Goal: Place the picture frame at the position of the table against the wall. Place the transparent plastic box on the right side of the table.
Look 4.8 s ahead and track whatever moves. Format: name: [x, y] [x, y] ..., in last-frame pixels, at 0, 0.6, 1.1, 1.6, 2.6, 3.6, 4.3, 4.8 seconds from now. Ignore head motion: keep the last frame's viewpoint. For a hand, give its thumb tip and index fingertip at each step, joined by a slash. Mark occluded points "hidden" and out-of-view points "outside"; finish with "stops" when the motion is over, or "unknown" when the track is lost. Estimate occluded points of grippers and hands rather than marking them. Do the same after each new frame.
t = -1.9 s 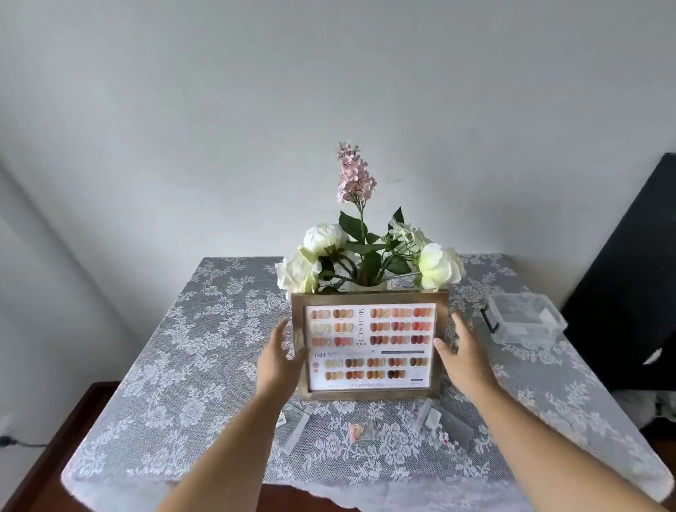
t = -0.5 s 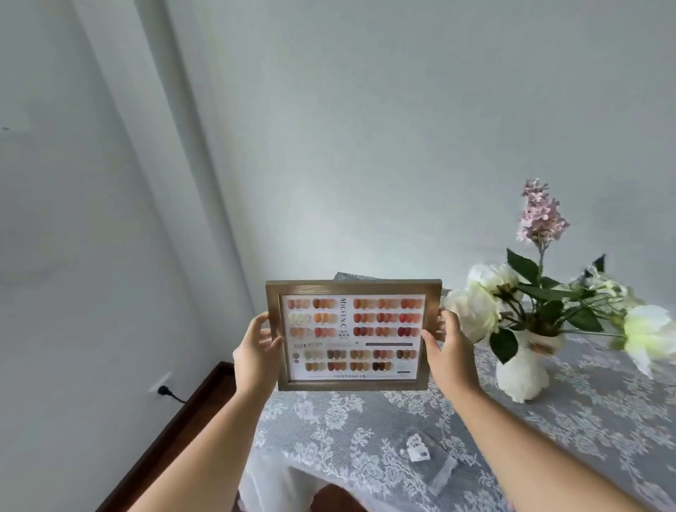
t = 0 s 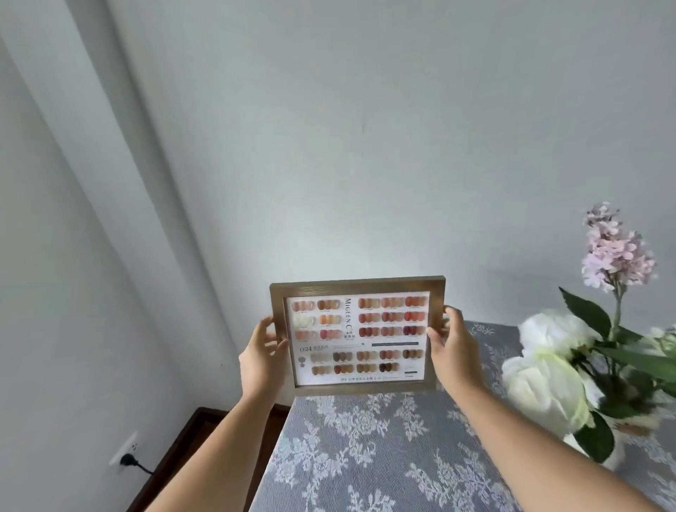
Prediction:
wooden picture frame with nail color chart: [358, 337] [381, 290] [391, 306] [389, 305] [373, 290] stops
left hand: [284, 338]/[280, 316] [326, 283]/[326, 268] [338, 291]/[340, 278] [342, 292]/[333, 277] [449, 508]/[444, 451] outside outside outside
right hand: [430, 329]/[439, 310] [432, 284]/[440, 271] [437, 298]/[445, 287] [431, 295]/[446, 283] outside/[531, 502] outside outside outside

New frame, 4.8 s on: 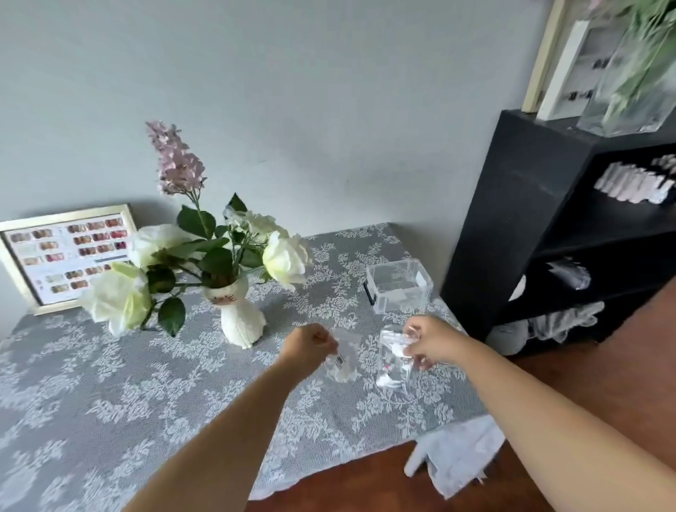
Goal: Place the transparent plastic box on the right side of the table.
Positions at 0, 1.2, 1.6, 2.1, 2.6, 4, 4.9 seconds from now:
small clear plastic bag with white label: [342, 357] [352, 268] [387, 244] [406, 275] hidden hidden hidden
small clear plastic bag with white label: [395, 359] [389, 272] [403, 273] hidden hidden hidden hidden
tiny clear bag with pink pieces: hidden hidden hidden hidden hidden [254, 434] [380, 274]
left hand: [334, 345]/[333, 348] [339, 277]/[343, 279] [374, 252]/[375, 253] [397, 266]/[401, 268] [377, 273]/[381, 268] [252, 436]/[248, 443] [375, 276]/[377, 281]
right hand: [408, 356]/[402, 336] [409, 276]/[410, 275] [429, 268]/[428, 264] [428, 280]/[427, 272] [402, 272]/[402, 252] [341, 373]/[314, 329] [410, 291]/[407, 259]

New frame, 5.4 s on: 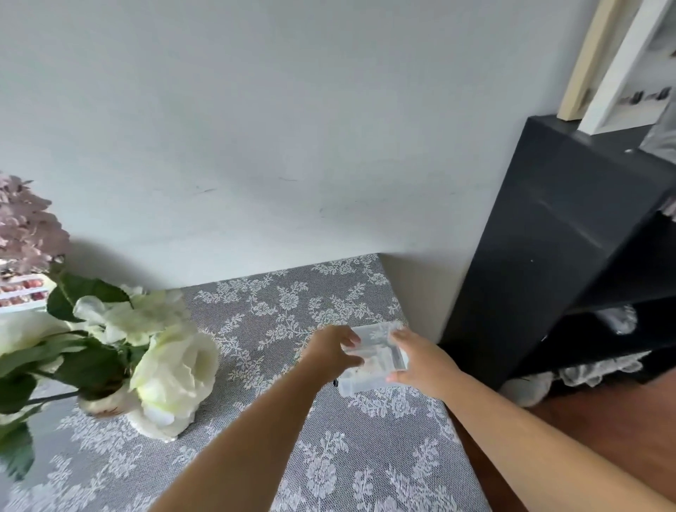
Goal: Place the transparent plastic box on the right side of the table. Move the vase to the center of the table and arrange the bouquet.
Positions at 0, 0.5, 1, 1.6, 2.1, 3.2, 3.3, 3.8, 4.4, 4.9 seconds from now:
white ceramic vase: [139, 412] [139, 412] [139, 412] [139, 412] [148, 408] [163, 307] [166, 304] [169, 304] [106, 319] [106, 319]
bouquet of white roses and pink lilac: [90, 338] [90, 338] [90, 338] [90, 338] [115, 330] [150, 239] [154, 240] [162, 241] [116, 243] [118, 239]
transparent plastic box: [372, 359] [369, 356] [377, 355] [382, 350] stops
left hand: [361, 361]/[358, 342] [346, 377]/[331, 337] [299, 412]/[283, 375] [115, 481]/[109, 442] [143, 436]/[149, 418] [166, 333]/[157, 306] [169, 331]/[160, 304] [176, 328]/[166, 304] [104, 349]/[112, 338] [66, 293]/[30, 256]
right hand: [386, 374]/[390, 323] [391, 370]/[399, 319] [339, 382]/[337, 334] [160, 448]/[187, 389] [156, 438]/[182, 387] [171, 330]/[193, 294] [172, 329]/[195, 292] [175, 327]/[196, 293] [173, 327]/[176, 321] [175, 257]/[204, 226]

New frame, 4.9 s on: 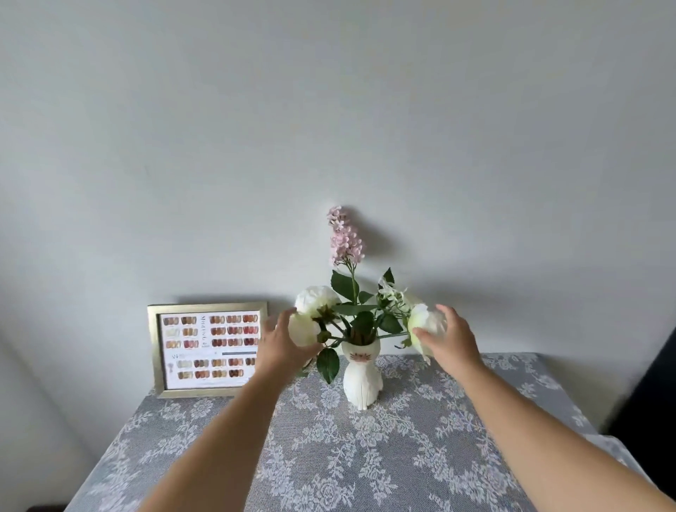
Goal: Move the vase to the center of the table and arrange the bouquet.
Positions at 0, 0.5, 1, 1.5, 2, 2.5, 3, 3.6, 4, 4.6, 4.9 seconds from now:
left hand: [322, 346]/[294, 310] [319, 340]/[303, 324] [327, 333]/[313, 317] [340, 338]/[334, 313] [345, 349]/[322, 313] [344, 344]/[327, 319] [347, 339]/[328, 316] [336, 321]/[307, 289] [342, 319]/[319, 292] [352, 320]/[330, 288] [335, 303]/[314, 284]
right hand: [415, 329]/[434, 306] [383, 324]/[389, 313] [373, 330]/[375, 318] [379, 326]/[386, 315] [352, 274]/[361, 271] [350, 283]/[356, 280] [350, 303]/[361, 297] [394, 283]/[392, 284] [373, 295]/[373, 286] [382, 285]/[381, 280] [377, 297]/[379, 288]

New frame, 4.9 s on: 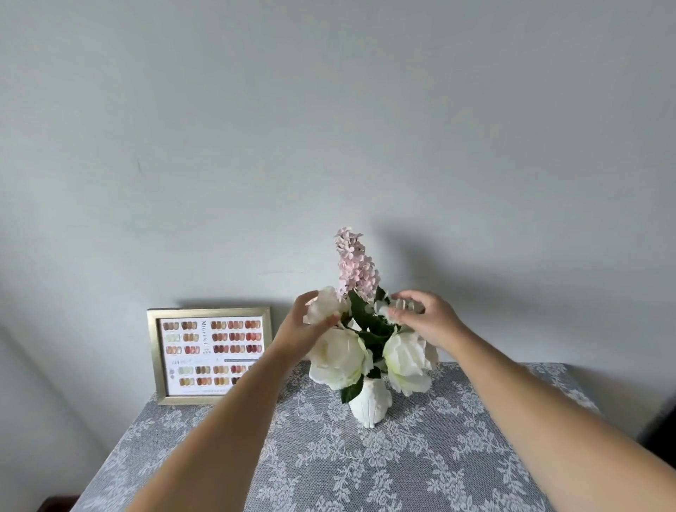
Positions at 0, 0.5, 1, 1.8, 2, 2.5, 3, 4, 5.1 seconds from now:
left hand: [341, 315]/[319, 292] [343, 313]/[326, 301] [353, 316]/[328, 303] [360, 310]/[334, 317] [368, 301]/[335, 304] [364, 314]/[347, 303] [363, 311]/[326, 303] [348, 369]/[334, 300] [340, 344]/[336, 293]
right hand: [388, 309]/[391, 297] [374, 314]/[382, 303] [373, 315]/[380, 305] [370, 309]/[378, 305] [375, 305]/[381, 302] [380, 303]/[384, 302] [394, 291]/[392, 294] [370, 347]/[375, 308] [382, 319]/[381, 308]

